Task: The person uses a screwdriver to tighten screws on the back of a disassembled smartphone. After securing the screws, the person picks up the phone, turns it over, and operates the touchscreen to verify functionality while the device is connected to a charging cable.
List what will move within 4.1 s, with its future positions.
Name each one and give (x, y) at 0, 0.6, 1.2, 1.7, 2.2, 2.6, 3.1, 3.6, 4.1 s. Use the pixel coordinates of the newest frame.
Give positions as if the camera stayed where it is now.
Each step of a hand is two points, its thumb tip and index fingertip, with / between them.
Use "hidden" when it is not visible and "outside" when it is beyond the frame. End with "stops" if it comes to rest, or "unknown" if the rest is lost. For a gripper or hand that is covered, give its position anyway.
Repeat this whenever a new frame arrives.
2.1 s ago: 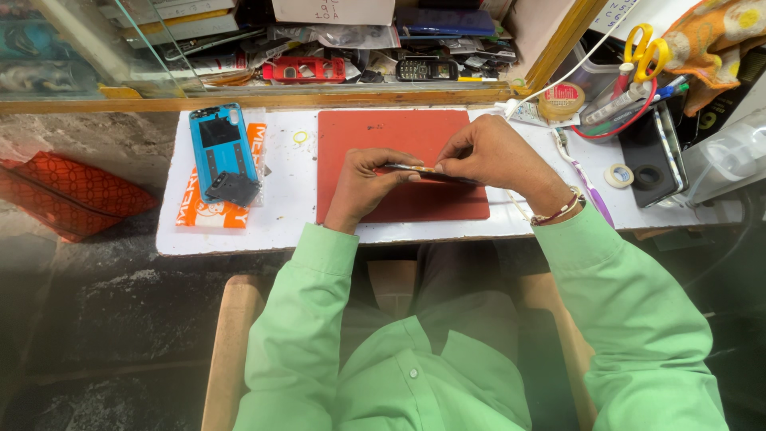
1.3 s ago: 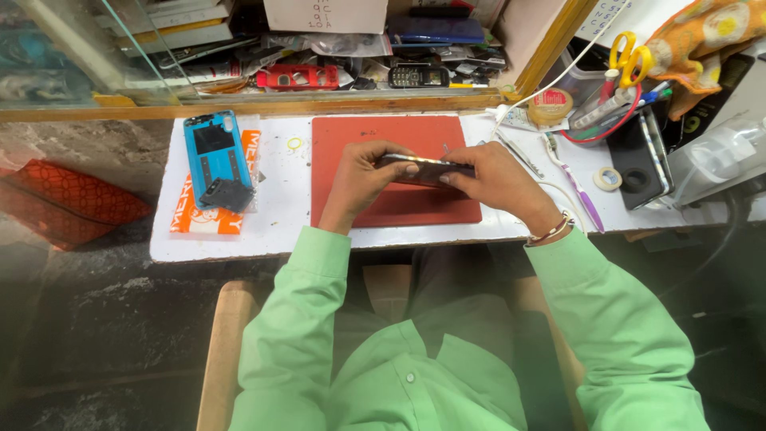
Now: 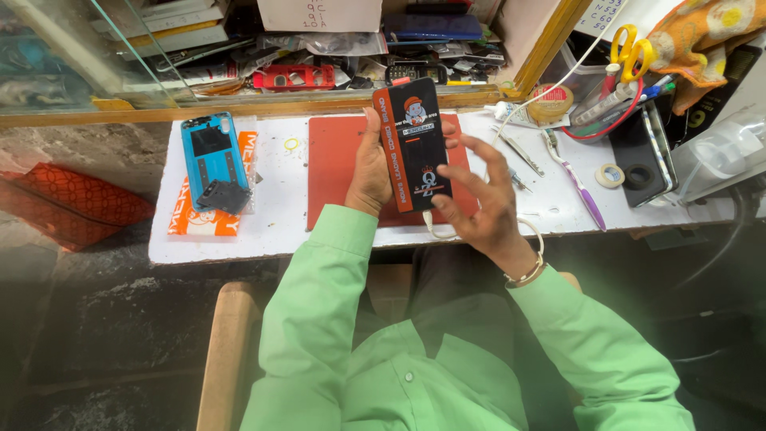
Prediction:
smartphone with back cover removed: (412, 145) (410, 154) (399, 163) (404, 163) (405, 162) (410, 155) (422, 155) stops
left hand: (362, 108)/(434, 109) (359, 112)/(427, 117) (351, 112)/(417, 130) (358, 112)/(425, 131) (362, 111)/(428, 127) (364, 112)/(431, 124) (374, 111)/(439, 121) (374, 110)/(442, 117) (372, 109)/(441, 112)
right hand: (440, 191)/(452, 164) (445, 127)/(434, 122) (430, 136)/(424, 138) (438, 131)/(430, 136) (440, 129)/(432, 133) (459, 126)/(454, 115) (447, 180)/(458, 120) (459, 203)/(463, 158) (432, 241)/(438, 205)

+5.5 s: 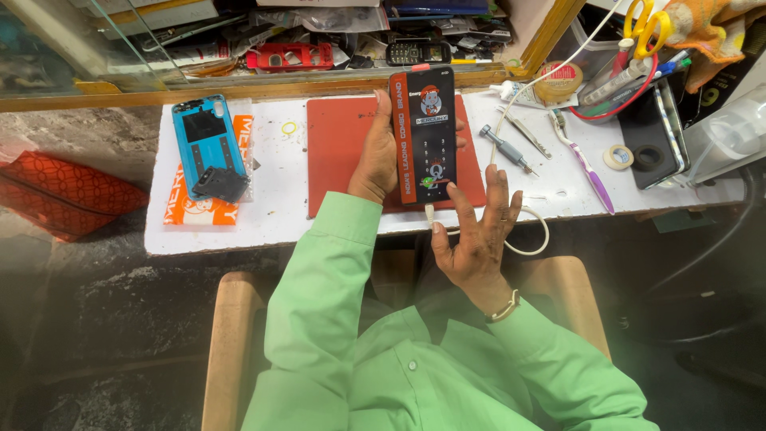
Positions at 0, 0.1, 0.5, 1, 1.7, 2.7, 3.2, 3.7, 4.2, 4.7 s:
left hand: (373, 91)/(445, 96) (373, 92)/(445, 97) (373, 91)/(443, 95) (372, 90)/(441, 95) (374, 91)/(443, 96) (375, 92)/(438, 96) (375, 92)/(442, 98) (374, 92)/(443, 98) (369, 93)/(440, 96) (345, 94)/(423, 84)
right hand: (435, 223)/(451, 186) (434, 224)/(446, 189) (436, 224)/(452, 187) (422, 206)/(433, 167) (450, 191)/(477, 142) (410, 193)/(417, 153) (409, 207)/(415, 168) (457, 208)/(469, 170) (451, 195)/(469, 160) (436, 170)/(438, 148)

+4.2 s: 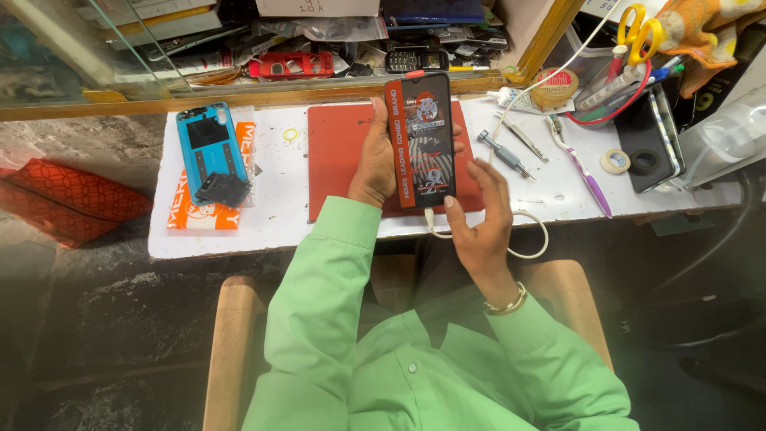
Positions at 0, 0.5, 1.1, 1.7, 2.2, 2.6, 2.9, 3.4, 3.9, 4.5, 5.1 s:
smartphone with back cover removed: (420, 141) (414, 134) (394, 169) (401, 172) (401, 175) (388, 182) (389, 186) (391, 194) (391, 221) (397, 222) (402, 211)
white charging cable: (534, 218) (534, 218) (534, 218) (534, 218) (565, 184) (567, 182) (573, 181) (500, 148) (566, 110) stops
small blue-grey screwdriver: (505, 154) (505, 154) (505, 154) (505, 154) (505, 154) (505, 154) (505, 154) (505, 154) (505, 154) (504, 94) (503, 60)
left hand: (369, 100)/(439, 102) (346, 101)/(422, 91) (362, 161)/(356, 136) (370, 171)/(369, 151) (402, 184)/(387, 152) (443, 212)/(437, 173) (443, 217)/(438, 179) (420, 219)/(407, 180) (358, 258)/(340, 194) (359, 262)/(343, 197) (364, 248)/(348, 189)
right hand: (450, 200)/(469, 165) (435, 176)/(437, 154) (438, 178)/(424, 163) (452, 188)/(447, 162) (454, 177)/(453, 166) (459, 179)/(462, 172) (475, 183)/(478, 176) (578, 79)/(583, 78) (548, 139)/(547, 123) (512, 179)/(512, 162) (521, 163)/(524, 146)

